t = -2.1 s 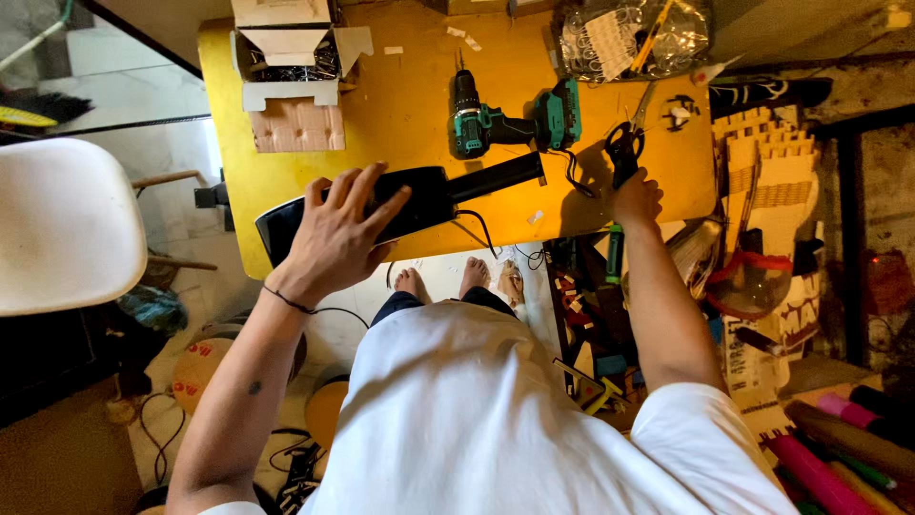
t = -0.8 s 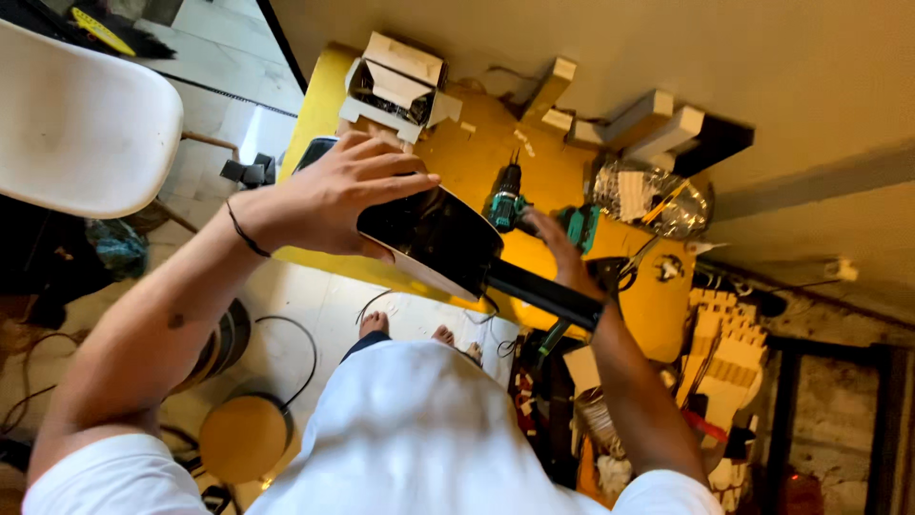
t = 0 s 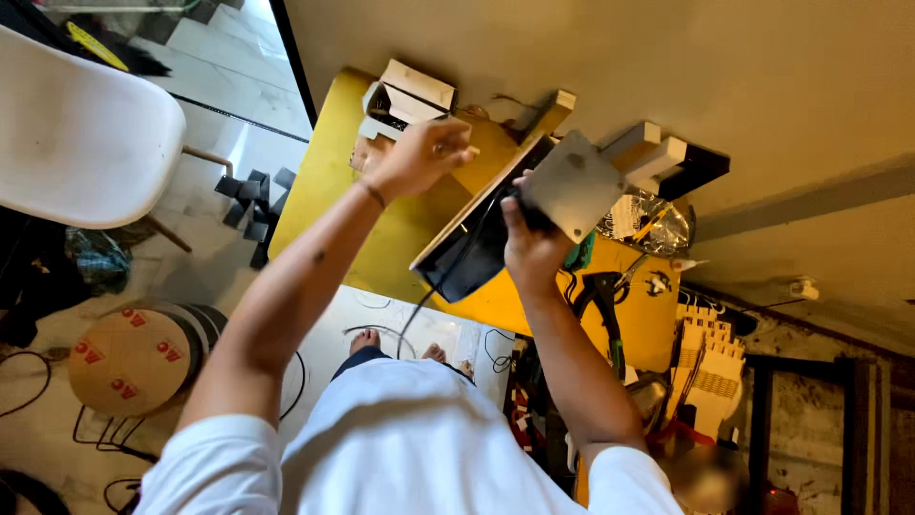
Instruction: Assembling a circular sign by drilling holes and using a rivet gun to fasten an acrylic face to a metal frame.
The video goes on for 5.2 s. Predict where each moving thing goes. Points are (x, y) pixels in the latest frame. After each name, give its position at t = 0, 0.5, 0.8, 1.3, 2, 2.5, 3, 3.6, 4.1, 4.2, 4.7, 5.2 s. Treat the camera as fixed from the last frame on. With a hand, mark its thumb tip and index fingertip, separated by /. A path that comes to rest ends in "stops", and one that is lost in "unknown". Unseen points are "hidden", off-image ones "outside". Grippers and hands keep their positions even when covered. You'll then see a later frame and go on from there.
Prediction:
round black sign with mounting arm: (489, 222) (470, 224) (456, 235) (444, 261) (426, 253) (436, 242) (438, 236) (438, 230) stops
teal and black cordless drill: (578, 253) (578, 253) (578, 253) (578, 253) (578, 253) (578, 253) (578, 253) (578, 253) (578, 253) (578, 253) (578, 253) (548, 224)
left hand: (472, 160)/(475, 129) (420, 247)/(425, 227) (343, 191)/(350, 197) (333, 146)/(335, 156) (414, 298)/(403, 238) (424, 280)/(435, 229) (414, 263)/(444, 221) (424, 259)/(448, 223) (434, 257)/(447, 225) (436, 258)/(449, 226) (434, 260)/(454, 232) (434, 257)/(457, 229)
right hand: (505, 198)/(535, 184) (481, 179)/(499, 172) (455, 206)/(462, 172) (432, 231)/(433, 207) (479, 209)/(503, 210) (478, 225)/(499, 223) (505, 239)/(490, 213) (463, 227)/(455, 226) (461, 234)/(462, 235) (460, 236)/(462, 239) (461, 237)/(466, 240) (523, 237)/(527, 200)

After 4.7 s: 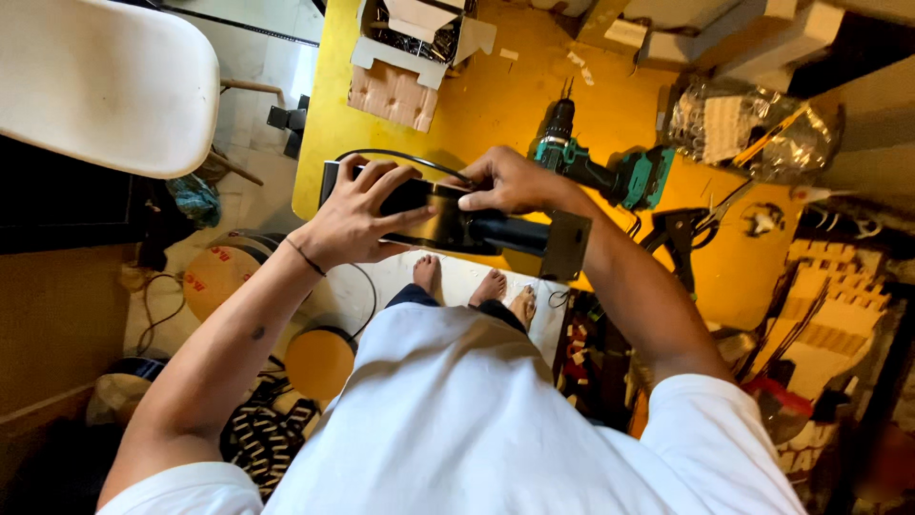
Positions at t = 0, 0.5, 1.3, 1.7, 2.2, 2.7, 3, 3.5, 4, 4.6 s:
round black sign with mounting arm: (425, 210) (427, 209) (428, 203) (405, 186) (415, 189) stops
teal and black cordless drill: (595, 166) (596, 160) (773, 193) (669, 288) (601, 265) (602, 260) stops
left hand: (421, 241)/(435, 212) (420, 237)/(439, 208) (443, 241)/(465, 202) (430, 235)/(463, 193) (444, 228)/(475, 199) stops
right hand: (457, 207)/(464, 211) (566, 175)/(573, 125) (790, 187)/(784, 158) (647, 300)/(659, 267) (580, 251)/(584, 251) (585, 243)/(583, 247) (580, 239)/(583, 240) stops

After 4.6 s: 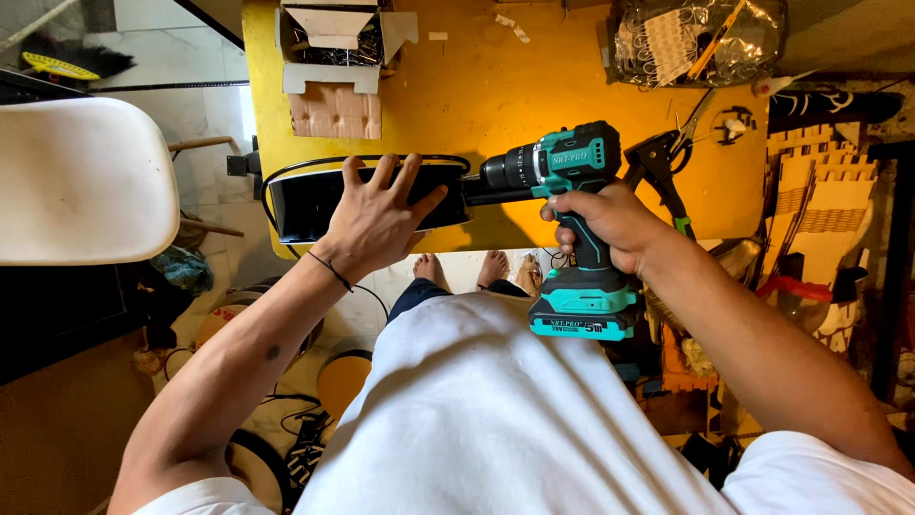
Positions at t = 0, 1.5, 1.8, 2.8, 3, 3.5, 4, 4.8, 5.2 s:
round black sign with mounting arm: (376, 202) (376, 203) (370, 204) (374, 201) (359, 205) (338, 228) (316, 231) (335, 223) (332, 219)
teal and black cordless drill: (575, 216) (580, 221) (563, 222) (718, 180) (708, 154) (563, 153) (554, 166) (506, 136) (506, 136)
left hand: (421, 231)/(440, 191) (421, 230)/(440, 192) (421, 232)/(437, 194) (408, 236)/(426, 187) (385, 238)/(399, 188) (365, 262)/(358, 227) (355, 271)/(364, 257) (382, 272)/(399, 264) (382, 264)/(397, 256)
right hand: (550, 205)/(549, 205) (548, 205)/(548, 201) (533, 211)/(532, 214) (668, 166)/(649, 129) (672, 160)/(658, 127) (539, 162)/(537, 101) (538, 154)/(525, 116) (519, 38)/(530, 34) (522, 36)/(525, 31)

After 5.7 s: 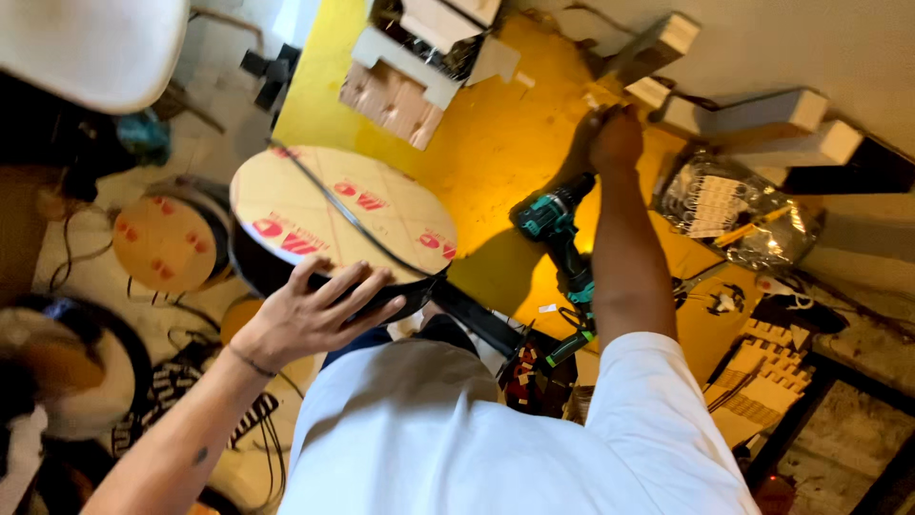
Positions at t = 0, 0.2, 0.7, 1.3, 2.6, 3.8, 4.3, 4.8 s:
round black sign with mounting arm: (346, 233) (340, 236) (308, 252) (307, 258) (326, 261) (340, 242) (331, 236) (303, 221)
left hand: (375, 302)/(395, 302) (367, 304)/(401, 295) (389, 326)/(401, 299) (364, 300)/(411, 302) (383, 288)/(433, 301) (375, 273)/(417, 249) (373, 276)/(404, 228) (360, 274)/(387, 218)
right hand: (601, 119)/(604, 121) (596, 104)/(599, 111) (449, 262)/(442, 269) (440, 263)/(446, 274) (454, 269)/(460, 273) (465, 316)/(465, 269) (407, 321)/(403, 318) (445, 55)/(462, 38)

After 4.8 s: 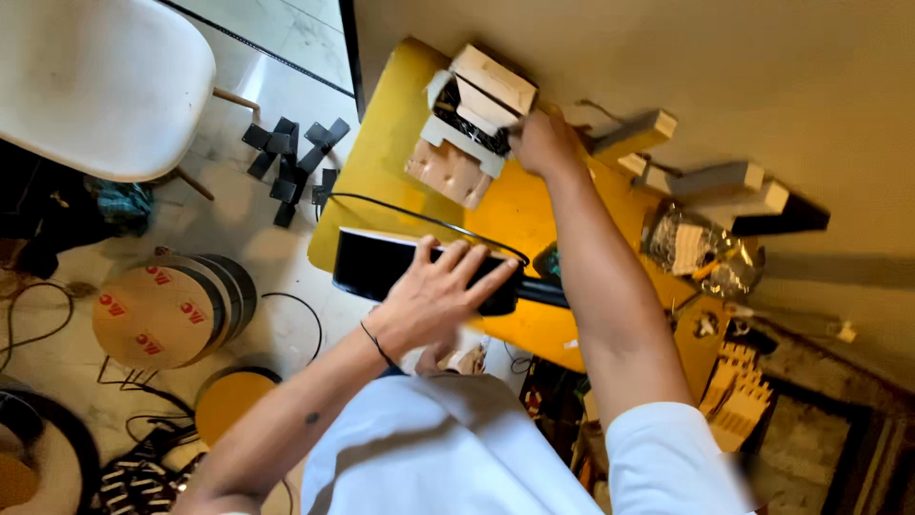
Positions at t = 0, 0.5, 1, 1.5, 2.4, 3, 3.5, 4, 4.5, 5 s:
round black sign with mounting arm: (426, 272) (411, 247) (414, 249) (434, 259) (498, 321) (491, 324) (492, 326) (497, 328) (502, 319) (504, 311)
left hand: (466, 315)/(512, 264) (478, 283)/(503, 254) (480, 292)/(503, 250) (480, 285)/(521, 250) (512, 350)/(544, 329) (500, 352)/(535, 332) (497, 357)/(532, 338) (497, 359)/(537, 337) (495, 347)/(538, 320) (503, 340)/(545, 313)
right hand: (509, 142)/(517, 129) (499, 134)/(508, 139) (500, 139)/(505, 139) (560, 102)/(557, 107) (554, 322)/(553, 316) (547, 319)/(547, 312) (548, 319)/(549, 314) (543, 325)/(560, 309) (624, 359)/(670, 366) (643, 357)/(674, 356)

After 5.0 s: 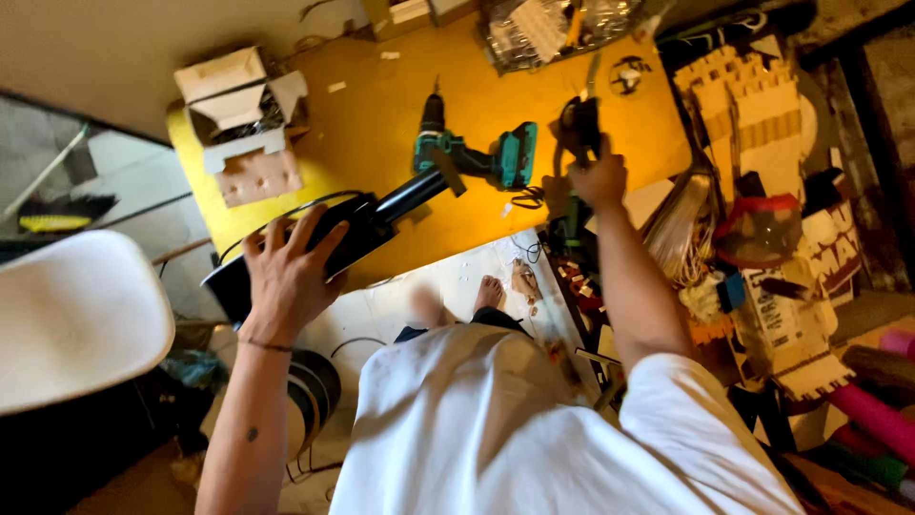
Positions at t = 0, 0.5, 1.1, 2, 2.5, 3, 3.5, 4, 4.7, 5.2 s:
black rivet gun with green grips: (579, 164) (518, 250) (461, 256) (456, 258) (451, 259) (445, 261) (437, 271) (443, 256) (436, 265) (448, 250)
left hand: (339, 277)/(344, 227) (342, 273)/(347, 225) (348, 276)/(355, 237) (353, 279)/(361, 240) (359, 277)/(369, 240) (355, 275)/(364, 236) (356, 276)/(361, 235) (353, 272)/(360, 234) (350, 271)/(356, 234) (355, 271)/(363, 231)
right hand: (571, 163)/(604, 133) (508, 277)/(490, 224) (464, 270)/(429, 238) (458, 276)/(421, 243) (434, 267)/(433, 263) (415, 266)/(415, 269) (403, 276)/(416, 283) (424, 265)/(421, 262) (408, 269)/(417, 270) (441, 262)/(430, 255)

